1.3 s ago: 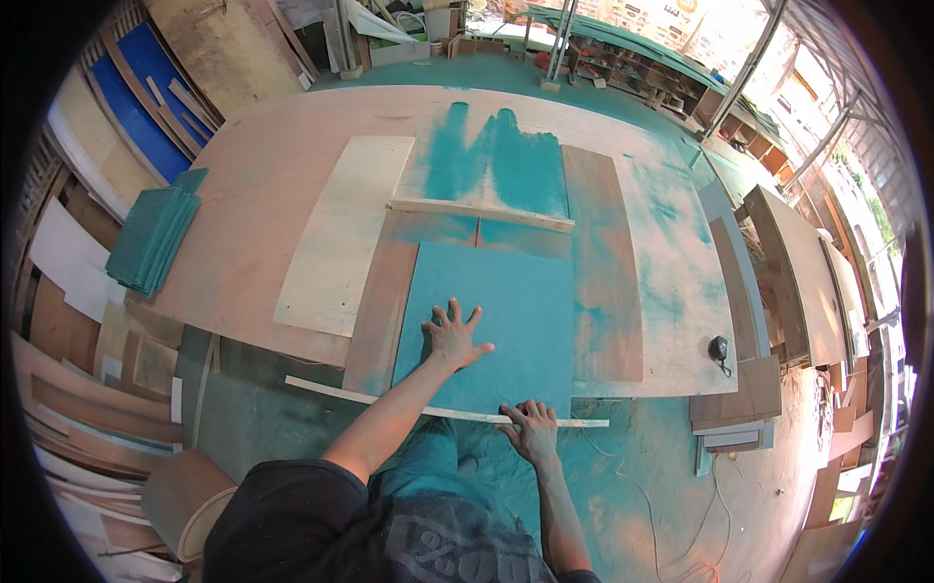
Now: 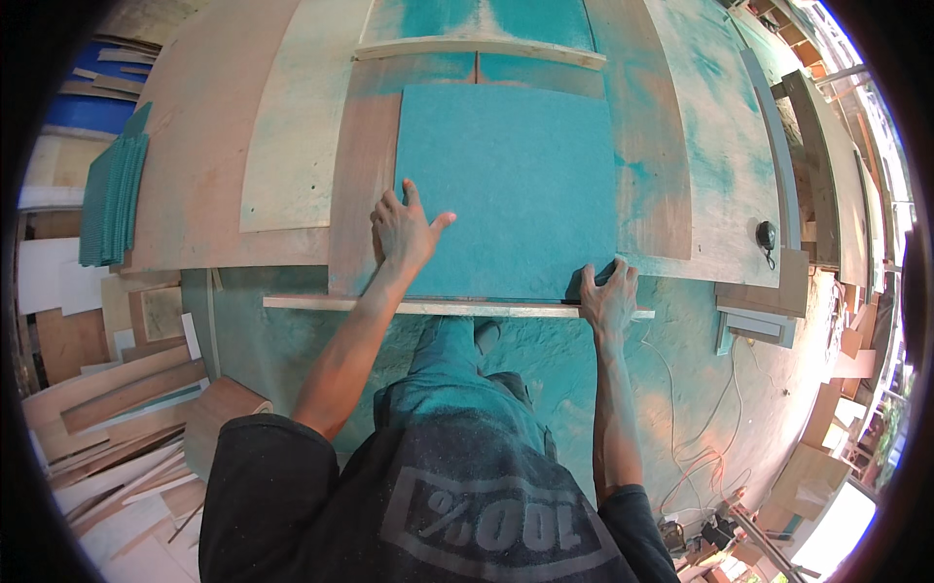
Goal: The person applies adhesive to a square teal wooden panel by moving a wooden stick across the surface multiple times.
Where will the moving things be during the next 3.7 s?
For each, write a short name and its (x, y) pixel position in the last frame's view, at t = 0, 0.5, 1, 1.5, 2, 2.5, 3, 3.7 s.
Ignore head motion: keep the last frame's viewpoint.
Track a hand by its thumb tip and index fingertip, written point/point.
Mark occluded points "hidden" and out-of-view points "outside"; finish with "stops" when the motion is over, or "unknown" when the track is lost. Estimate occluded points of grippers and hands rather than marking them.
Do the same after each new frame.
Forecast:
square teal panel: (505, 189) (507, 194) (511, 190) (506, 188) (507, 119) (508, 58) (505, 9) (505, 33)
wooden sliding sled with stick rails: (460, 308) (461, 310) (467, 306) (469, 302) (471, 218) (476, 126) (476, 56) (474, 93)
left hand: (450, 216)/(403, 182) (449, 222)/(402, 189) (466, 216)/(432, 178) (506, 195)/(487, 157) (505, 124)/(487, 91) (505, 60)/(486, 36) (506, 10)/outside (504, 36)/(489, 18)
right hand: (590, 267)/(618, 261) (591, 270)/(615, 272) (580, 270)/(609, 255) (528, 311)/(541, 280) (531, 228)/(542, 200) (526, 134)/(540, 116) (526, 62)/(537, 52) (524, 109)/(539, 93)

